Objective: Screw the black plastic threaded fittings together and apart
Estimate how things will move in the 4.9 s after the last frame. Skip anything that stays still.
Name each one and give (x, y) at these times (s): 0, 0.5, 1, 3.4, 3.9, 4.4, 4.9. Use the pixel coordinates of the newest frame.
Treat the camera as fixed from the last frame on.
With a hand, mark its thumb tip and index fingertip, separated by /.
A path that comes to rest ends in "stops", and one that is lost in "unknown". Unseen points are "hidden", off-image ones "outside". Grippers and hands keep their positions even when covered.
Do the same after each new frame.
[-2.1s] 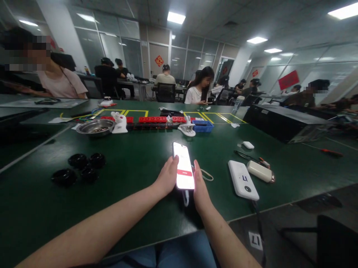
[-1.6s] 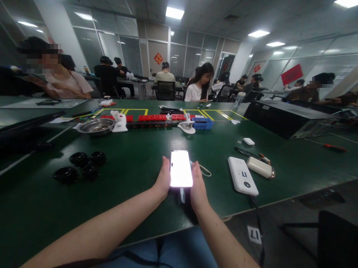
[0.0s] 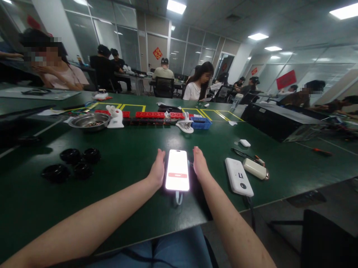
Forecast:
smartphone with lit screen: (177, 170) (184, 162) (207, 140) (210, 138) stops
black plastic threaded fitting: (92, 156) (92, 156) (92, 156) (92, 156) (92, 156) (92, 156) (80, 156)
black plastic threaded fitting: (55, 173) (55, 173) (55, 173) (55, 173) (55, 173) (55, 173) (61, 167)
left hand: (159, 150)/(168, 151) (169, 149)/(184, 151) (194, 131)/(206, 132) unknown
right hand: (196, 148)/(192, 147) (199, 153)/(186, 156) (221, 128)/(214, 136) (160, 150)/(158, 151) (133, 145)/(132, 139) (95, 150)/(108, 144) (83, 148)/(95, 146)

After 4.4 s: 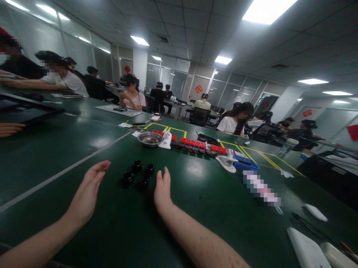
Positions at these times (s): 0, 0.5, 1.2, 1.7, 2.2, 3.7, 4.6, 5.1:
black plastic threaded fitting: (137, 167) (137, 166) (186, 167) (195, 164) (194, 164) (174, 203) (204, 210) (203, 208)
black plastic threaded fitting: (149, 170) (142, 169) (190, 168) (201, 166) (205, 167) stops
black plastic threaded fitting: (128, 179) (134, 176) (184, 173) (193, 171) (197, 172) stops
black plastic threaded fitting: (143, 184) (138, 179) (188, 175) (199, 173) (204, 174) stops
left hand: (104, 175)/(112, 166) (132, 159)/(136, 158) (184, 160)/(183, 157) (192, 157)/(192, 156) (191, 168)/(197, 157) (177, 214)/(179, 196) (205, 223)/(207, 207) (205, 222)/(204, 206)
right hand: (160, 170)/(165, 166) (149, 165)/(153, 163) (195, 162)/(194, 161) (208, 162)/(207, 161) (213, 165)/(209, 164) (226, 166)/(221, 161) (205, 215)/(207, 191) (205, 212)/(210, 190)

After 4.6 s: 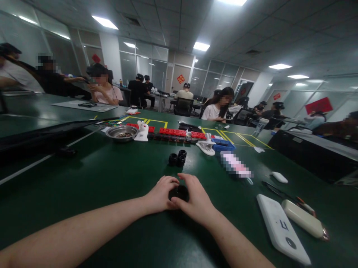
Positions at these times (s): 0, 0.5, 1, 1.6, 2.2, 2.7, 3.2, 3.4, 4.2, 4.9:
left hand: (180, 207)/(182, 191) (179, 206)/(180, 191) (179, 205)/(177, 195) (178, 205)/(177, 194) (177, 206)/(180, 183) (169, 173)/(172, 163) (175, 205)/(180, 189) (175, 203)/(180, 188) (176, 202)/(178, 191) (174, 201)/(180, 189)
right hand: (176, 199)/(177, 176) (177, 197)/(182, 174) (175, 202)/(181, 174) (178, 199)/(179, 172) (176, 201)/(180, 173) (173, 198)/(180, 173) (179, 198)/(176, 176) (175, 199)/(178, 173) (177, 194)/(183, 170) (177, 193)/(178, 174)

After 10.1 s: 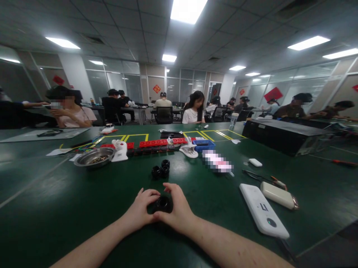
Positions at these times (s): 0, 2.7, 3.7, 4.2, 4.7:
left hand: (161, 217)/(164, 201) (141, 220)/(142, 204) (160, 217)/(163, 206) (156, 197)/(161, 188) (151, 185)/(157, 191)
right hand: (157, 217)/(163, 186) (170, 207)/(170, 183) (162, 210)/(157, 191) (161, 207)/(158, 190) (158, 212)/(158, 191)

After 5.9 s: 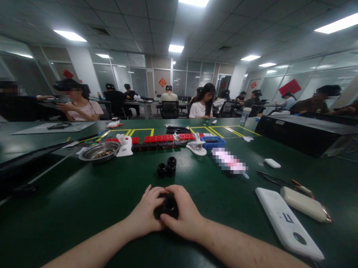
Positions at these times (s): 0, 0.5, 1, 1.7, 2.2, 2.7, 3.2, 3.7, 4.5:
black plastic threaded fitting: (167, 208) (167, 209) (167, 210) (167, 224) (168, 228) (167, 225) (167, 223) (167, 224) (170, 222)
left hand: (165, 222)/(172, 206) (167, 220)/(172, 206) (167, 226)/(171, 211) (172, 245)/(176, 228) (172, 249)/(178, 218) (169, 242)/(178, 212) (167, 241)/(176, 212) (168, 240)/(176, 212) (169, 242)/(175, 215)
right hand: (166, 217)/(165, 192) (167, 218)/(162, 196) (165, 220)/(164, 196) (159, 242)/(165, 210) (162, 249)/(163, 214) (164, 237)/(162, 213) (168, 233)/(161, 211) (172, 235)/(160, 213) (170, 234)/(163, 208)

